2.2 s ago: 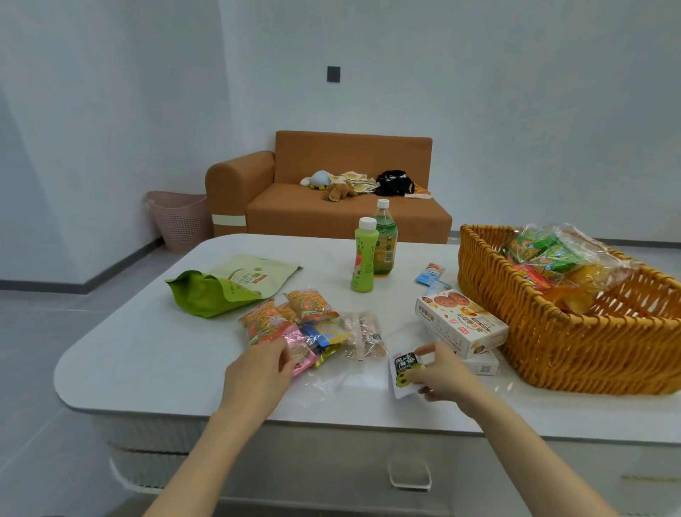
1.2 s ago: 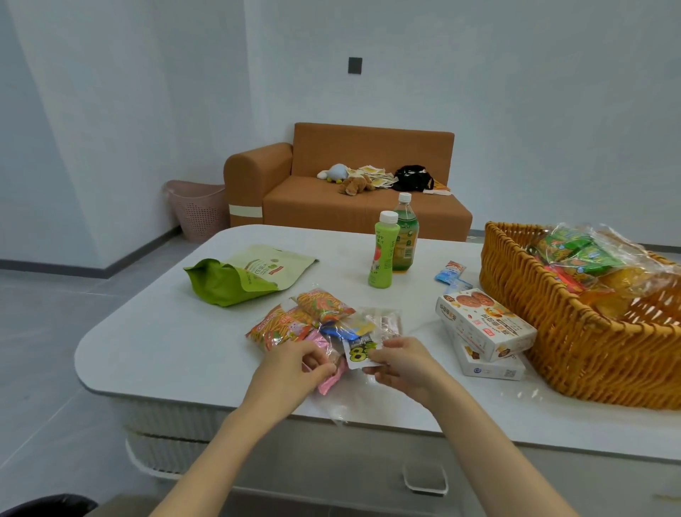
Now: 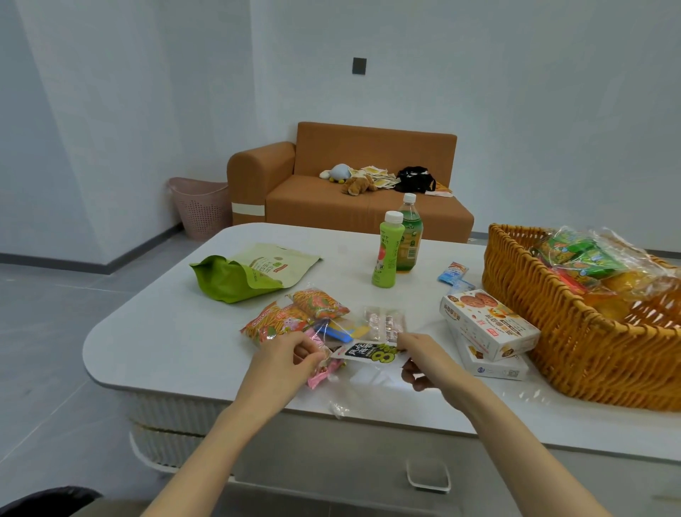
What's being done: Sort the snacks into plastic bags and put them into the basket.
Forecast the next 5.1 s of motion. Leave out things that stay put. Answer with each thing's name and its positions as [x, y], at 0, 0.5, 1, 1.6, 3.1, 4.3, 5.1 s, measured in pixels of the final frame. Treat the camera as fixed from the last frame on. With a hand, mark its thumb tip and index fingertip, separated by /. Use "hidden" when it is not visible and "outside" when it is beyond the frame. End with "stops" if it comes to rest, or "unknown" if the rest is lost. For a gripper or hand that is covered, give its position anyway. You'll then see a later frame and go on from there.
white snack packet with black label: [368, 352] [356, 344] [328, 336] [319, 343] [296, 361] [303, 362] [308, 357]
clear bag of orange and pink snacks: [305, 332] [306, 331] [308, 332] [306, 332] [302, 348] [304, 349] [305, 343]
left hand: [321, 353]/[319, 358] [324, 352]/[323, 356] [331, 369]/[329, 365] [323, 411]/[341, 393] [250, 370]/[240, 365] [280, 431]/[271, 363] [292, 316]/[287, 300]
right hand: [399, 347]/[392, 356] [370, 353]/[362, 358] [372, 356]/[360, 354] [399, 374]/[358, 331] [349, 364]/[360, 378] [356, 388]/[357, 392] [316, 314]/[317, 296]

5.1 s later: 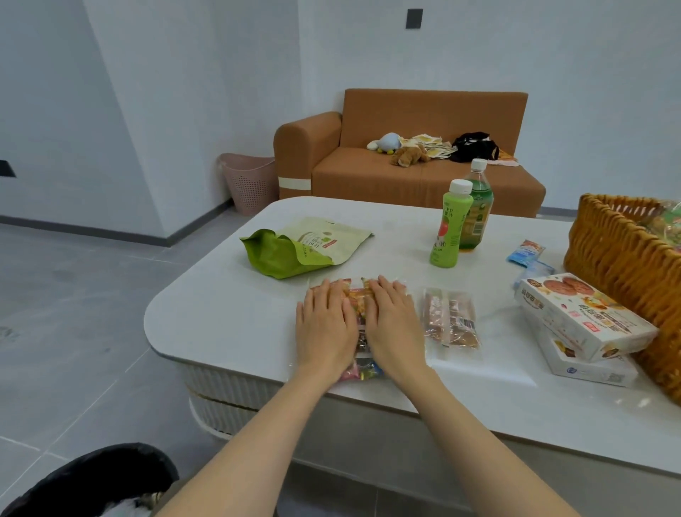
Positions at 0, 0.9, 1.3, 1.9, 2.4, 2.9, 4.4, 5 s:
white snack packet with black label: [362, 341] [368, 339] [404, 331] [406, 325] [468, 308] outside [647, 224] [645, 229]
clear bag of orange and pink snacks: [359, 325] [363, 326] [381, 332] [384, 331] [436, 318] outside [662, 253] [657, 256]
left hand: [345, 296]/[339, 278] [342, 305]/[337, 285] [342, 296]/[331, 281] [354, 305]/[333, 299] [385, 331]/[345, 298] outside/[609, 126] [670, 233]/[625, 215] [673, 233]/[628, 214]
right hand: [373, 295]/[372, 274] [398, 315]/[395, 299] [439, 332]/[447, 353] [410, 330]/[424, 334] [487, 315]/[504, 288] outside [662, 215]/[668, 202] [654, 242]/[655, 215]

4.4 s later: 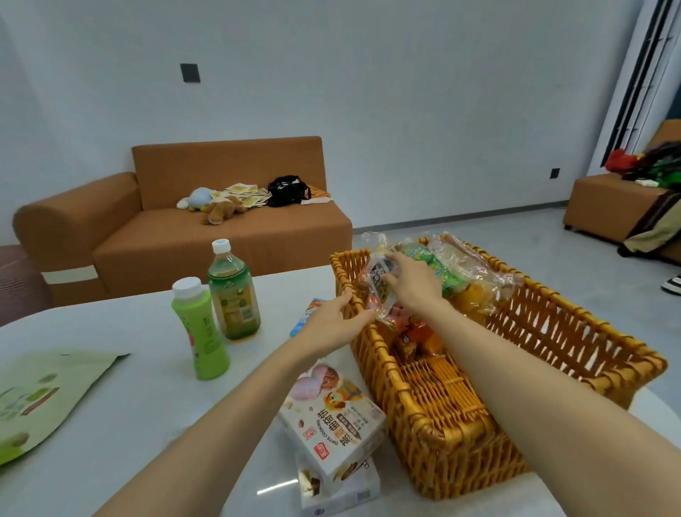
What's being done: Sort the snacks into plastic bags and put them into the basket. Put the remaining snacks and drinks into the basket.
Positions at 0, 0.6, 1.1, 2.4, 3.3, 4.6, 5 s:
clear bag of orange and pink snacks: [396, 304] [395, 306] [401, 303] [399, 287] stops
small clear pack of brown snacks: [185, 497] [185, 497] [185, 497] [174, 490] [157, 512] outside outside
pair of white cookie boxes: [332, 426] [332, 426] [332, 426] [332, 426] [314, 431] [205, 506] [219, 491]
left hand: [375, 304]/[350, 283] [376, 305]/[350, 282] [290, 342]/[279, 312] outside/[67, 512] outside/[161, 474] outside/[174, 459] outside/[75, 491]
right hand: [383, 272]/[387, 256] [384, 298]/[382, 268] [384, 291]/[368, 270] outside/[163, 477] [275, 434]/[311, 385] outside/[230, 460] outside/[246, 426]

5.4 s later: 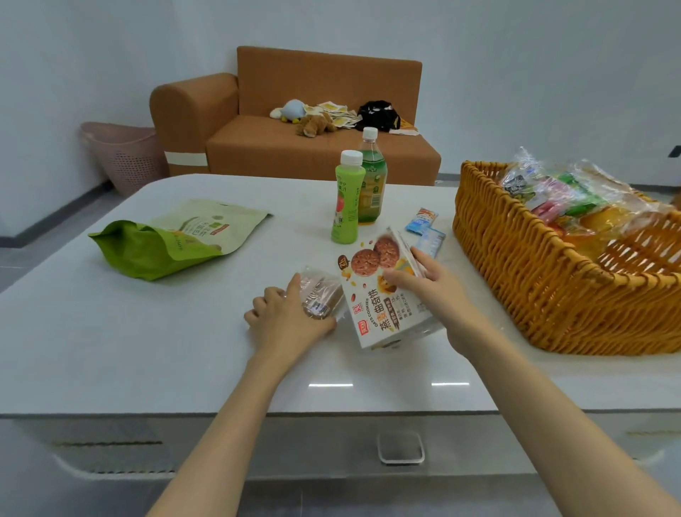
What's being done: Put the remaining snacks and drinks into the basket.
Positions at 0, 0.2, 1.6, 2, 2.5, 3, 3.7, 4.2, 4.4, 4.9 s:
small clear pack of brown snacks: [320, 293] [320, 288] [506, 8] [581, 117] [578, 224] [577, 254] [636, 249] [612, 289] [608, 294] [638, 262]
pair of white cookie boxes: [385, 290] [382, 280] outside outside [671, 233] [667, 251] [664, 246] stops
left hand: [335, 315]/[295, 272] [340, 309]/[296, 271] outside/[495, 18] [628, 87]/[561, 116] [629, 194]/[563, 217] [630, 223]/[566, 241] [624, 215]/[576, 211] [542, 220]/[515, 185] [542, 220]/[513, 184] [529, 180]/[491, 171]
right hand: [384, 273]/[394, 246] [384, 266]/[384, 255] outside outside [649, 233]/[662, 210] [649, 260]/[628, 233] [642, 206]/[675, 200] [618, 243]/[595, 220] [633, 260]/[614, 248] [626, 194]/[599, 201]

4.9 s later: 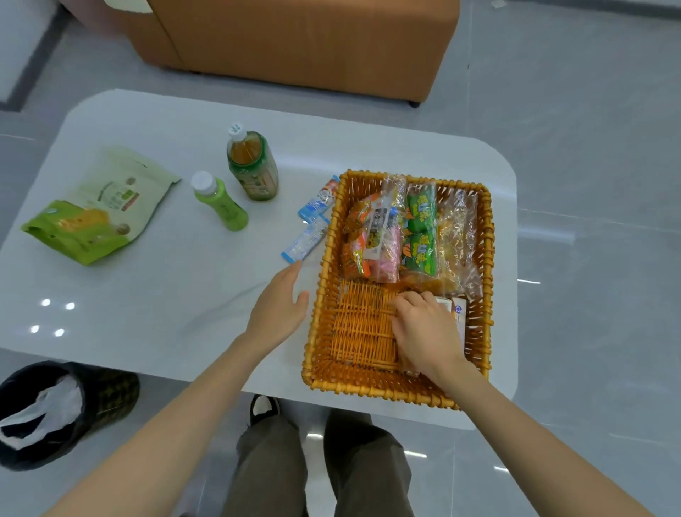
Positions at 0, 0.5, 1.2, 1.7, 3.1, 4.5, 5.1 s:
small clear pack of brown snacks: [404, 341] [408, 325] stops
blue sachet with orange picture: [320, 199] [320, 199] [329, 188] [288, 201] [396, 326] hidden hidden
pale blue and white sachet: [305, 241] [305, 242] [334, 252] [315, 225] [393, 331] [377, 338] [354, 332]
left hand: [308, 285]/[299, 253] [255, 225]/[256, 202] [324, 204]/[318, 190] [291, 216]/[290, 211] [337, 285]/[330, 252] [271, 285]/[265, 255] outside
right hand: [393, 310]/[387, 297] [290, 231]/[295, 213] [320, 246]/[331, 244] [300, 215]/[305, 213] [403, 348]/[407, 342] [350, 326]/[344, 303] [90, 252]/[89, 235]

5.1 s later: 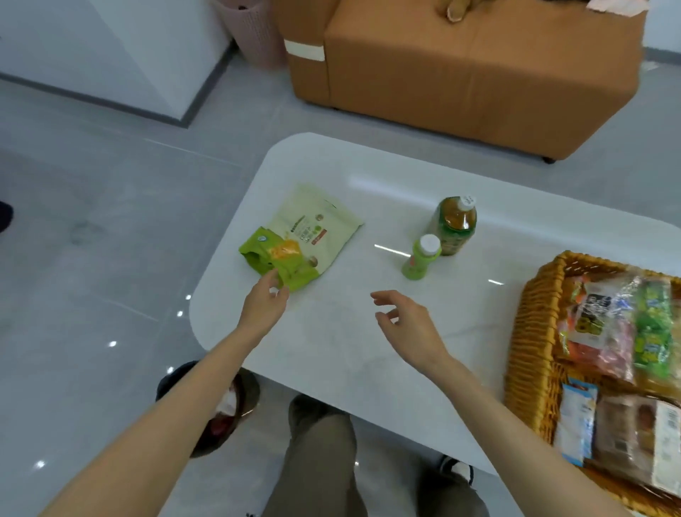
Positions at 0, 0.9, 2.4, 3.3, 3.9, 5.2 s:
large green snack pouch: [301, 238] [314, 247] [306, 310] [314, 306] [308, 230] [597, 411]
left hand: [287, 283]/[277, 266] [275, 240]/[272, 236] [286, 306]/[288, 305] [302, 299]/[297, 296] [286, 222]/[277, 220] [561, 382]/[556, 346]
right hand: [379, 312]/[371, 293] [329, 261]/[335, 255] [305, 291]/[318, 304] [307, 299]/[329, 302] [321, 260]/[331, 258] [615, 410]/[633, 387]

